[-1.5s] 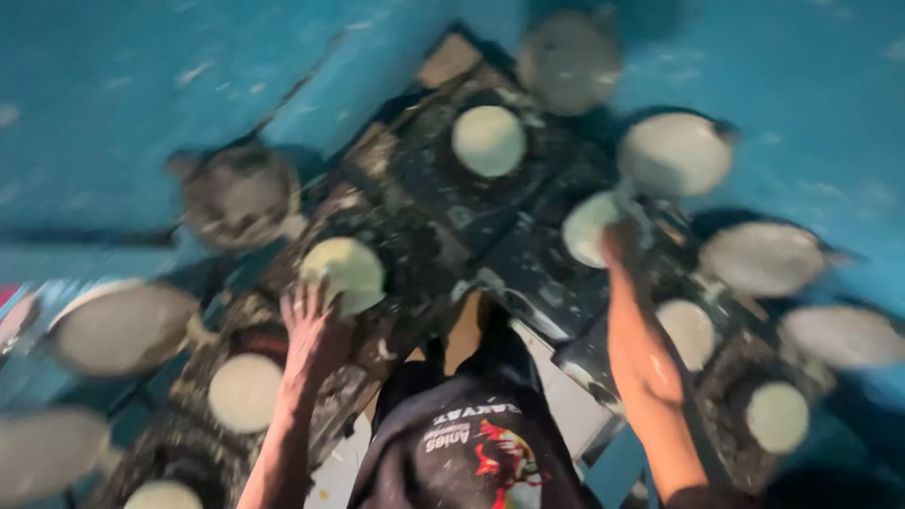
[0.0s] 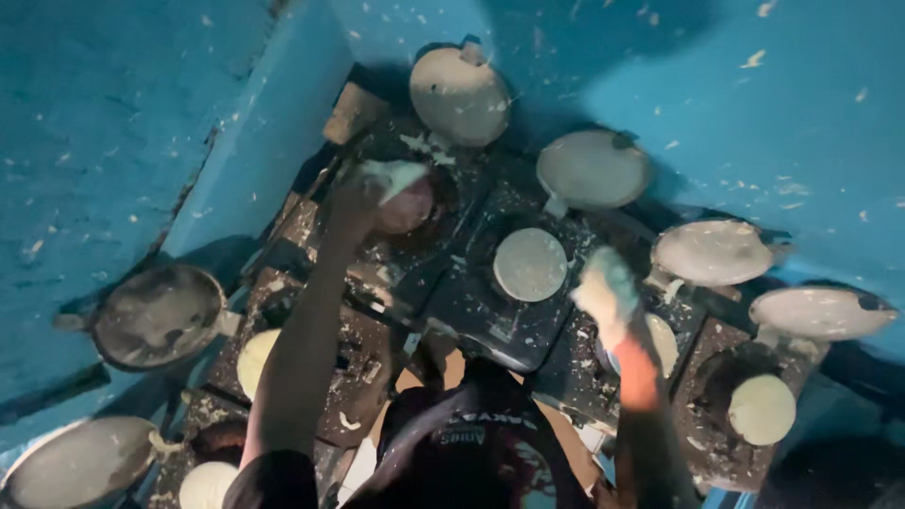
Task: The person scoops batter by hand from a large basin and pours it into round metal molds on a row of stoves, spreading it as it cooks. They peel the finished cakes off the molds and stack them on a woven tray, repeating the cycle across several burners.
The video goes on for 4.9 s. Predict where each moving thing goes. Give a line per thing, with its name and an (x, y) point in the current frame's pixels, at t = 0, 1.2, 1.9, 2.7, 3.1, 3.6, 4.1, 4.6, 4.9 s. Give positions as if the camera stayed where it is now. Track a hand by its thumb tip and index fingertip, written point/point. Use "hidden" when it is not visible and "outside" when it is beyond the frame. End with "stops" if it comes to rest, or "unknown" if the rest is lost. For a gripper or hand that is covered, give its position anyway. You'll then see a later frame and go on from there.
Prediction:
lump of sticky white dough: (604, 287) (382, 183) (427, 161) (427, 247) (315, 368) (336, 419) (302, 376) (273, 370) (261, 386)
stack of thin round pale cakes: (262, 363) (266, 369) (281, 358) (225, 384) outside (191, 506) (200, 506) (208, 496) (200, 503)
left hand: (384, 188)/(385, 178) (311, 400)/(277, 375) (319, 386)/(294, 365) (185, 412)/(180, 396) outside outside outside outside outside/(197, 508)
right hand: (616, 275)/(593, 269) (362, 203)/(365, 178) (419, 158)/(432, 131) (420, 212)/(393, 230) (298, 346)/(288, 364) (319, 401)/(311, 407) (284, 367)/(281, 365) (270, 380)/(253, 357) (249, 403)/(230, 382)

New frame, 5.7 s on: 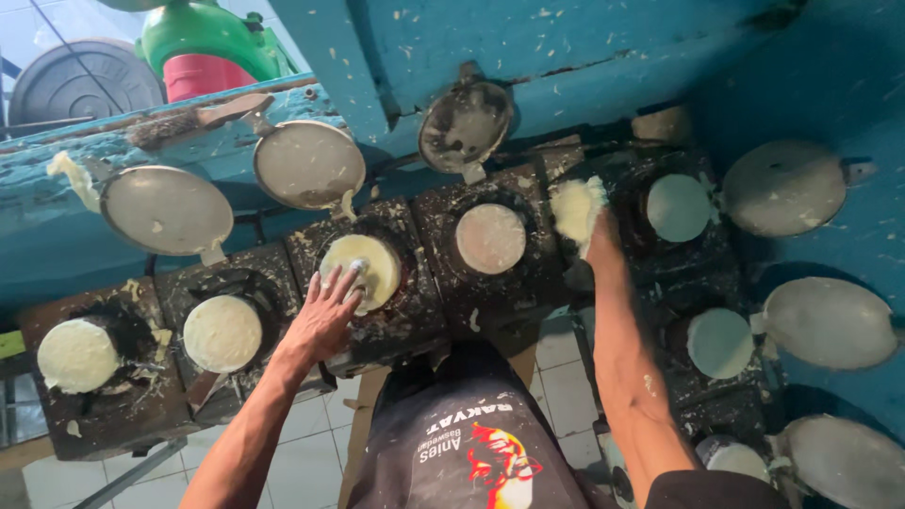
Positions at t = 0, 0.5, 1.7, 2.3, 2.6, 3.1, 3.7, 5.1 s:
lump of sticky white dough: (577, 209) (555, 245) (331, 291) (357, 267) (400, 252) (372, 286) (197, 327) (184, 340)
stack of thin round pale cakes: (359, 273) (326, 245) (194, 343) (197, 339) (205, 339) (163, 341) (33, 373) (33, 373)
left hand: (344, 326)/(361, 292) (302, 257)/(306, 241) (242, 355)/(228, 344) (248, 347)/(226, 338) (268, 344)/(229, 334) (169, 339)/(174, 328) (82, 396)/(62, 384) (84, 392)/(68, 384)
right hand: (581, 198)/(584, 185) (570, 218)/(548, 209) (299, 315)/(303, 282) (370, 257)/(366, 244) (409, 211)/(397, 218) (388, 249)/(361, 258) (184, 347)/(175, 322) (171, 357)/(154, 328)

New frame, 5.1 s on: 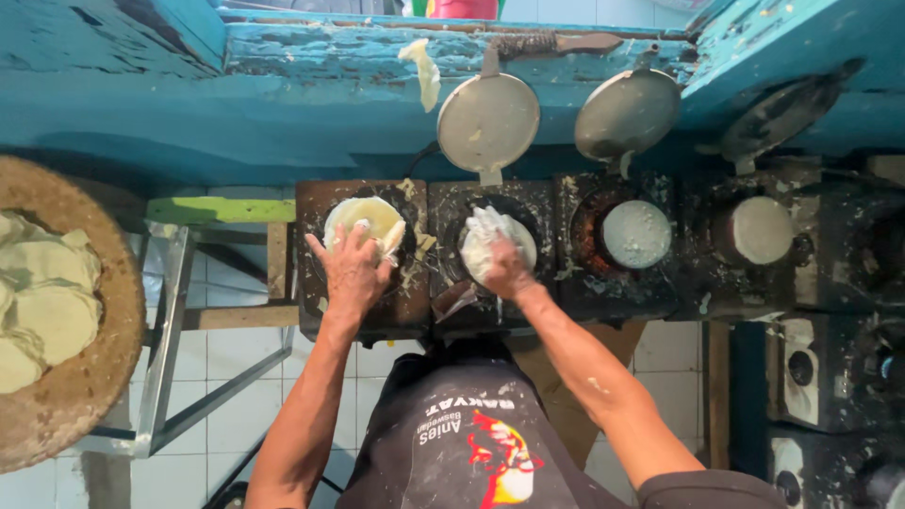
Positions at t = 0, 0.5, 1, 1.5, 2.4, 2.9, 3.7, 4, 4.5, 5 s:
lump of sticky white dough: (493, 240) (506, 242) (520, 240) (408, 278) (325, 316) (364, 240) (327, 234) (394, 242) (638, 435) outside
stack of thin round pale cakes: (365, 232) (368, 233) (336, 206) outside outside outside outside outside hidden hidden
left hand: (389, 264)/(376, 253) (401, 278)/(381, 247) (355, 231)/(349, 226) outside (3, 290)/outside (167, 313)/(168, 292) (281, 259)/(310, 246) (272, 270)/(297, 252) (435, 365)/(444, 341) (631, 426)/(645, 416)
right hand: (471, 253)/(472, 221) (515, 220)/(500, 221) (543, 213)/(502, 225) (421, 245)/(390, 248) (327, 329)/(310, 311) (340, 267)/(343, 248) (326, 239)/(329, 211) (413, 220)/(400, 209) (641, 428)/(608, 412) outside

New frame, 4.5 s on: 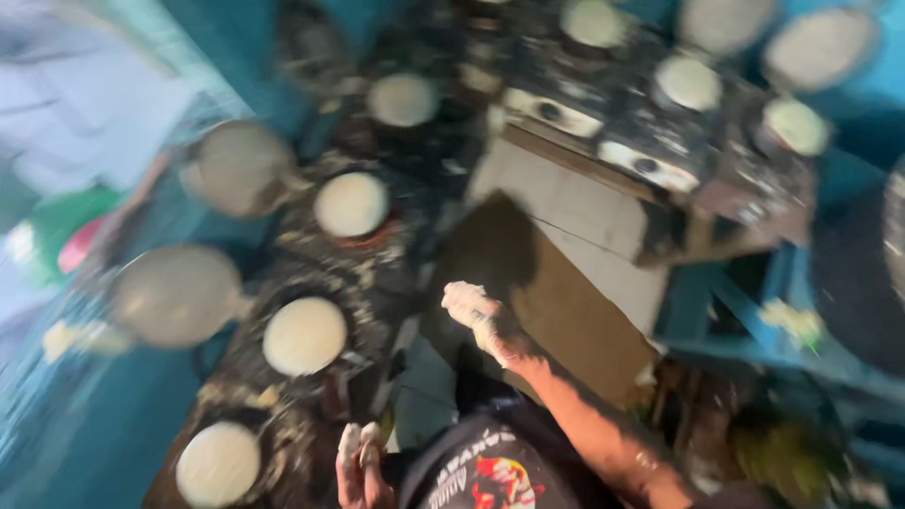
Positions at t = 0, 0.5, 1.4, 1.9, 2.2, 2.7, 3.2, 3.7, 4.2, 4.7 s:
lump of sticky white dough: (470, 307) (723, 307) hidden hidden hidden hidden outside outside outside outside
stack of thin round pale cakes: (797, 126) (797, 126) (797, 126) (797, 126) (797, 126) (797, 126) (790, 132) (778, 138) (758, 143) (780, 135)
left hand: (368, 452)/(351, 431) (510, 285)/(509, 267) (779, 193)/(775, 188) outside outside outside (835, 150)/(851, 122) (823, 120)/(822, 90) (803, 76)/(787, 92) (811, 122)/(818, 81)
right hand: (460, 304)/(441, 324) (757, 293)/(720, 281) outside outside outside/(896, 298) (882, 293)/(865, 289) outside outside outside outside

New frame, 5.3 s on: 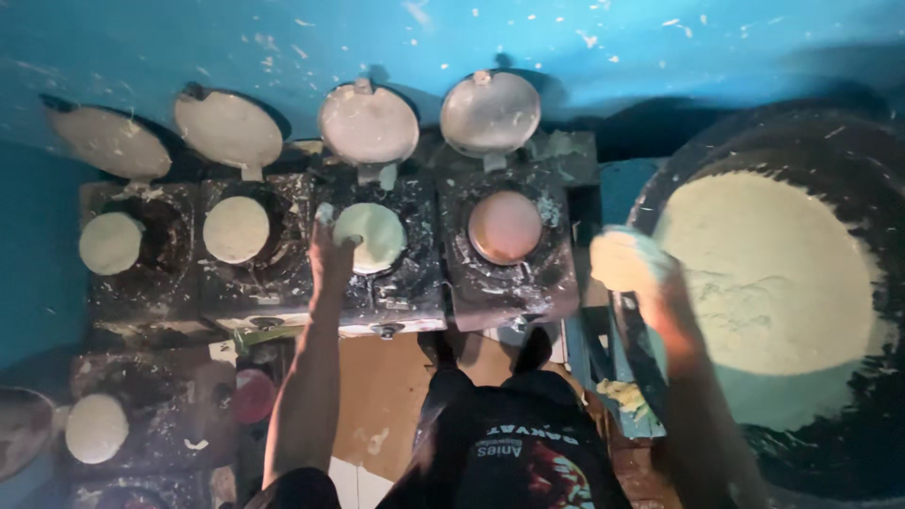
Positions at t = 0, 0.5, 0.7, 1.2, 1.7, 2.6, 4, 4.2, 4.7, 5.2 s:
lump of sticky white dough: (626, 262) (503, 233) (537, 219) (515, 214) (538, 241) (457, 340) (472, 346) (463, 342) (459, 332) (488, 352)
stack of thin round pale cakes: (368, 238) (366, 236) (366, 237) (369, 242) (368, 245) (365, 245) (208, 179) (227, 228) stops
left hand: (360, 234)/(330, 204) (377, 261)/(356, 231) (389, 278)/(374, 246) (348, 287)/(362, 257) (341, 274)/(358, 253) (362, 265)/(371, 238) (214, 215)/(218, 190) (244, 259)/(239, 236) (285, 274)/(282, 232) (406, 227)/(407, 202)
right hand: (610, 269)/(604, 252) (481, 255)/(482, 238) (523, 223)/(529, 208) (514, 208)/(514, 192) (544, 222)/(536, 223) (486, 323)/(459, 308) (494, 330)/(475, 307) (483, 327)/(463, 308) (473, 317)/(453, 294) (511, 343)/(486, 316)

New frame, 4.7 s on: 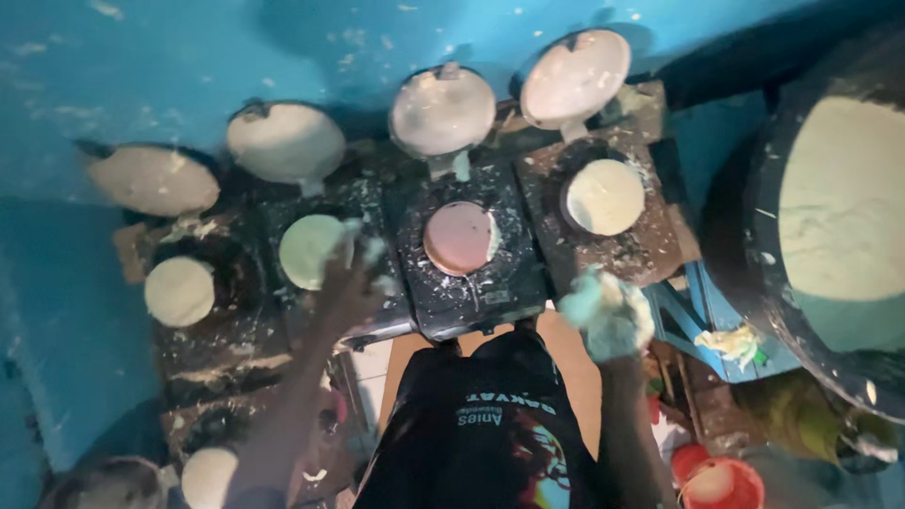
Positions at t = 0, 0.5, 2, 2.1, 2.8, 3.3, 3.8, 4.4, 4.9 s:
lump of sticky white dough: (607, 312) (637, 327) (471, 235) (481, 214) (515, 206) (448, 213) (310, 247) (309, 266) (359, 214)
stack of thin round pale cakes: (317, 252) (317, 252) (314, 247) (316, 248) (318, 247) (166, 355) (202, 482) (201, 483) (190, 485)
left hand: (385, 282)/(375, 239) (503, 211)/(500, 184) (341, 252)/(331, 250) (353, 248)/(332, 245) (364, 251)/(328, 242) (155, 397)/(152, 381) (234, 492)/(206, 482) (246, 487)/(210, 480) (190, 391)/(175, 378)
right hand: (621, 294)/(589, 274) (661, 314)/(626, 290) (456, 246)/(459, 222) (455, 228)/(466, 205) (527, 185)/(501, 188) (432, 195)/(418, 196) (301, 275)/(300, 251) (302, 290)/(293, 265) (347, 240)/(347, 229)

